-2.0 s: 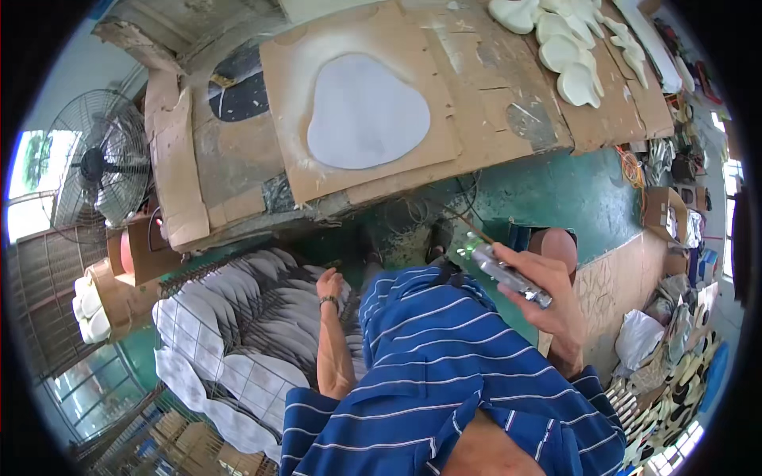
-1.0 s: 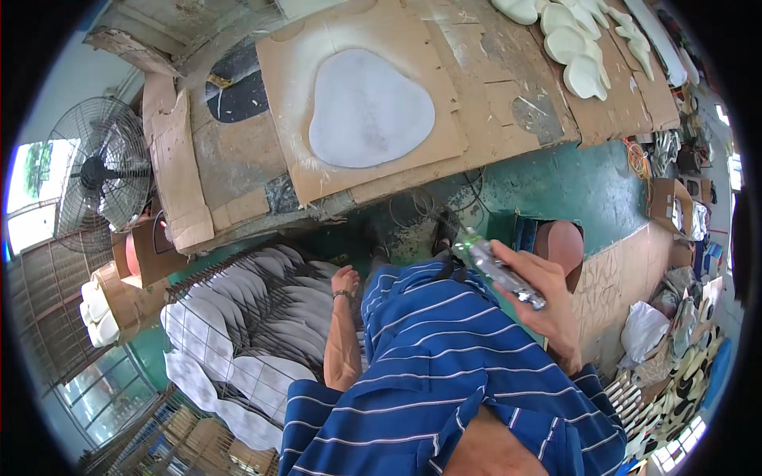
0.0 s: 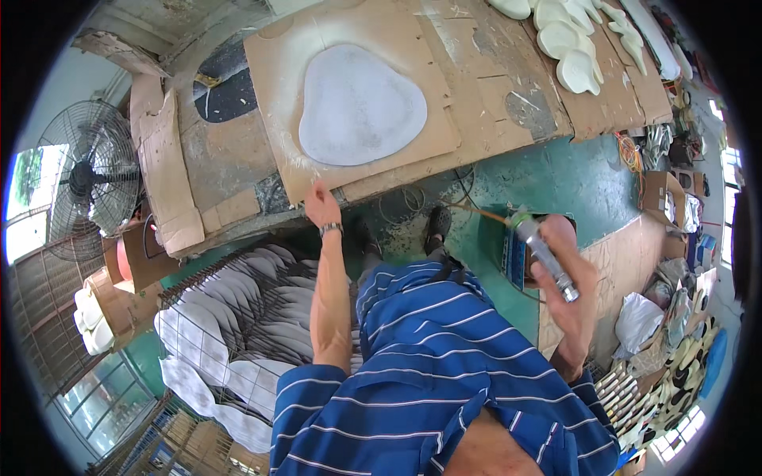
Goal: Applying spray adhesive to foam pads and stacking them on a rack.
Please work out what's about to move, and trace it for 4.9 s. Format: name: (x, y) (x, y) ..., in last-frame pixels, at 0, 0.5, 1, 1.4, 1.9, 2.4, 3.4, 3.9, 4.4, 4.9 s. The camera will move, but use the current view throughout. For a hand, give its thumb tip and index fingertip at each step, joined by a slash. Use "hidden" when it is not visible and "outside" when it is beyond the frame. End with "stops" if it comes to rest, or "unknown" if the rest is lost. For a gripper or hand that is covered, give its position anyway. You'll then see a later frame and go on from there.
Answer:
metal spray gun: (543, 255) (553, 285) (518, 264) (489, 244) (407, 275) (388, 306) (391, 293) (381, 284) (393, 263) (522, 216)
grey saddle-shaped pad: (358, 106) (362, 103) (283, 136) hidden outside outside outside outside outside hidden
left hand: (322, 186)/(317, 181) (319, 157)/(310, 148) (277, 128)/(280, 102) (209, 450)/(170, 429) outside outside outside (410, 474)/(427, 463) (331, 443)/(321, 452) (355, 296)/(351, 292)
right hand: (535, 273)/(542, 230) (545, 295)/(556, 260) (512, 274)/(516, 239) (497, 259)/(480, 235) (425, 281)/(388, 275) (405, 310)/(367, 306) (404, 300)/(375, 294) (399, 288)/(379, 286) (412, 269)/(377, 265) (511, 235)/(513, 187)

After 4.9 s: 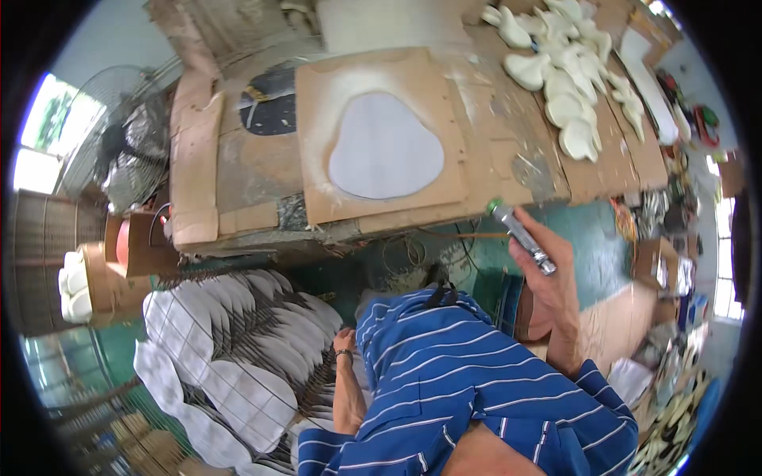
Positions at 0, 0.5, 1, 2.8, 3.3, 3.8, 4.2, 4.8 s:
metal spray gun: (522, 237) (524, 246) (549, 254) (536, 265) (524, 288) (559, 296) (527, 280) (485, 262)
grey saddle-shaped pad: (383, 148) (383, 148) (383, 148) (383, 148) (383, 148) (408, 150) (414, 111) outside
left hand: (350, 328)/(347, 324) (341, 321)/(343, 319) (352, 314)/(353, 311) (332, 257)/(328, 240) (343, 214)/(340, 202) (359, 191)/(351, 180) (344, 131)/(347, 116) outside
right hand: (512, 253)/(516, 213) (518, 260)/(526, 221) (542, 269)/(549, 231) (540, 289)/(535, 239) (528, 299)/(529, 257) (551, 302)/(561, 276) (522, 292)/(523, 262) (495, 269)/(471, 256)

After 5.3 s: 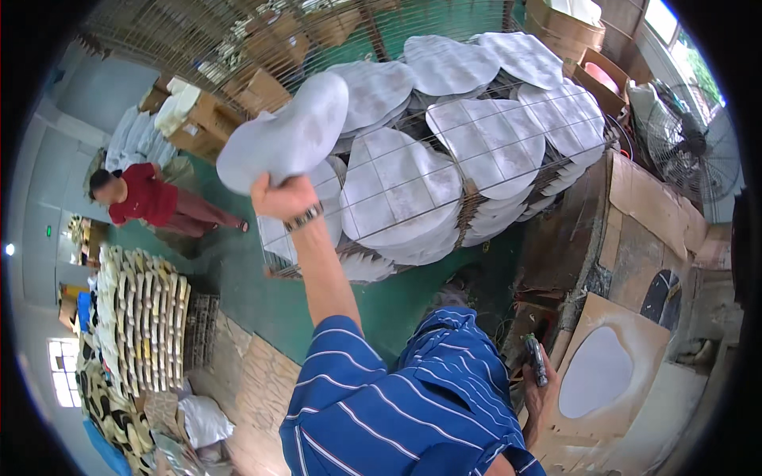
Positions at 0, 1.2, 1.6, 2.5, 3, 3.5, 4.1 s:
metal spray gun: (536, 359) (534, 469) (540, 456) (553, 434) (531, 455) (539, 460) (520, 455)
left hand: (261, 175)/(252, 148) (470, 254)/(464, 257) (509, 259)/(504, 258) (493, 258)/(490, 257) (485, 257)/(480, 257) (506, 269)/(501, 267) (555, 300)/(558, 298)
right hand: (529, 369)/(541, 345) (527, 462)/(548, 471) (533, 450)/(554, 461) (542, 429)/(569, 437) (524, 450)/(545, 459) (532, 453)/(553, 462) (509, 452)/(533, 462)

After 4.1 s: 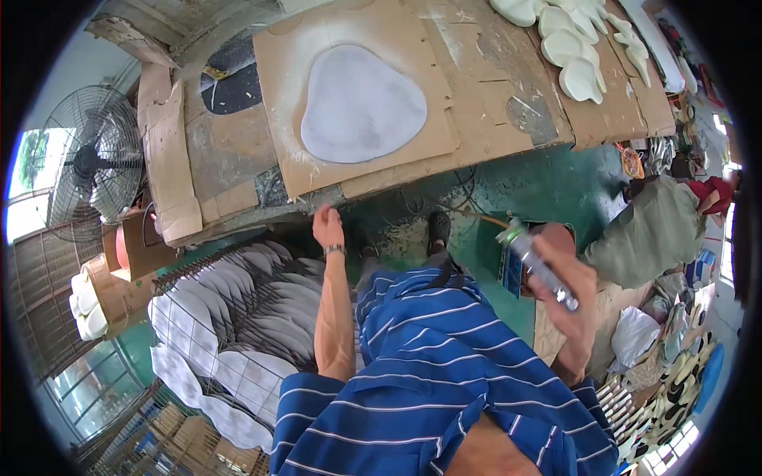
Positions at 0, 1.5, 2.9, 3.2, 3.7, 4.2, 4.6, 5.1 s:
metal spray gun: (538, 267) (520, 221) (441, 226) (430, 231) (435, 242) (508, 250) (516, 239) (506, 251)
grey saddle-shaped pad: (360, 105) (154, 270) (350, 444) (356, 429) (333, 444) hidden hidden hidden
left hand: (327, 210)/(323, 205) (161, 298)/(128, 263) (311, 409)/(301, 414) (328, 433)/(315, 446) (291, 399)/(276, 399) (321, 278)/(317, 269) (338, 293)/(334, 289) (337, 284)/(335, 280)
right hand: (538, 282)/(544, 235) (514, 238)/(504, 201) (448, 244)/(421, 219) (439, 240)/(411, 220) (446, 253)/(419, 224) (509, 258)/(508, 213) (513, 251)/(515, 205) (502, 268)/(495, 221)

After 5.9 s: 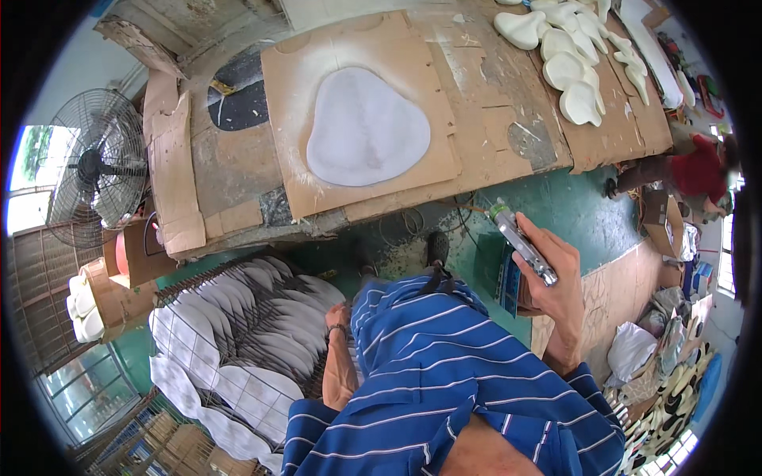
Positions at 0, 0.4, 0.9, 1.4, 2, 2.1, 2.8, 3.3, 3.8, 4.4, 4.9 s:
metal spray gun: (523, 243) (522, 259) (525, 283) (534, 307) (544, 315) (524, 309) (490, 321) (486, 269) (417, 266) (448, 259) (509, 279)
grey saddle-shaped pad: (364, 129) (364, 129) (364, 129) (369, 131) (337, 127) (358, 132) (259, 84) (189, 366) (236, 435) (249, 399) (249, 399)
left hand: (340, 302)/(343, 299) (341, 285)/(340, 280) (332, 250)/(328, 244) (331, 177)/(321, 172) (290, 172)/(284, 166) (317, 181)/(322, 179) (331, 126)/(322, 97) (195, 374)/(164, 356) (274, 411)/(261, 408) (308, 319)/(305, 309) (326, 311)/(333, 312)
right hand: (520, 255)/(521, 212) (520, 281)/(517, 232) (526, 298)/(529, 255) (529, 316)/(541, 277) (536, 332)/(550, 295) (518, 334)/(539, 281) (488, 342)/(502, 298) (491, 280)/(474, 255) (427, 275)/(400, 257) (454, 273)/(436, 242) (505, 293)/(505, 253)

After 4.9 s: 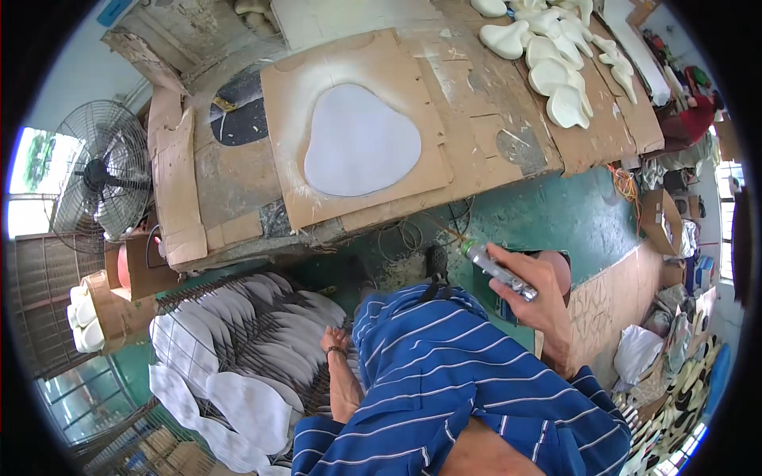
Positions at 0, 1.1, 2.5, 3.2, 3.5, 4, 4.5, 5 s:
metal spray gun: (498, 270) (479, 257) (524, 262) (510, 283) (529, 287) (511, 272) (467, 262) (394, 269)
grey saddle-shaped pad: (360, 142) (360, 142) (360, 142) (360, 142) (362, 143) (361, 127) (167, 265) (107, 357)
left hand: (326, 324)/(333, 325) (334, 312)/(336, 311) (344, 300)/(343, 300) (322, 211)/(317, 207) (325, 192)/(317, 186) (315, 144)/(316, 131) (187, 246)/(169, 217) (128, 339)/(114, 327)
right hand: (496, 286)/(491, 244) (483, 277)/(472, 229) (533, 285)/(526, 230) (509, 293)/(514, 252) (525, 297)/(531, 261) (506, 286)/(510, 252) (470, 277)/(456, 246) (404, 281)/(378, 255)

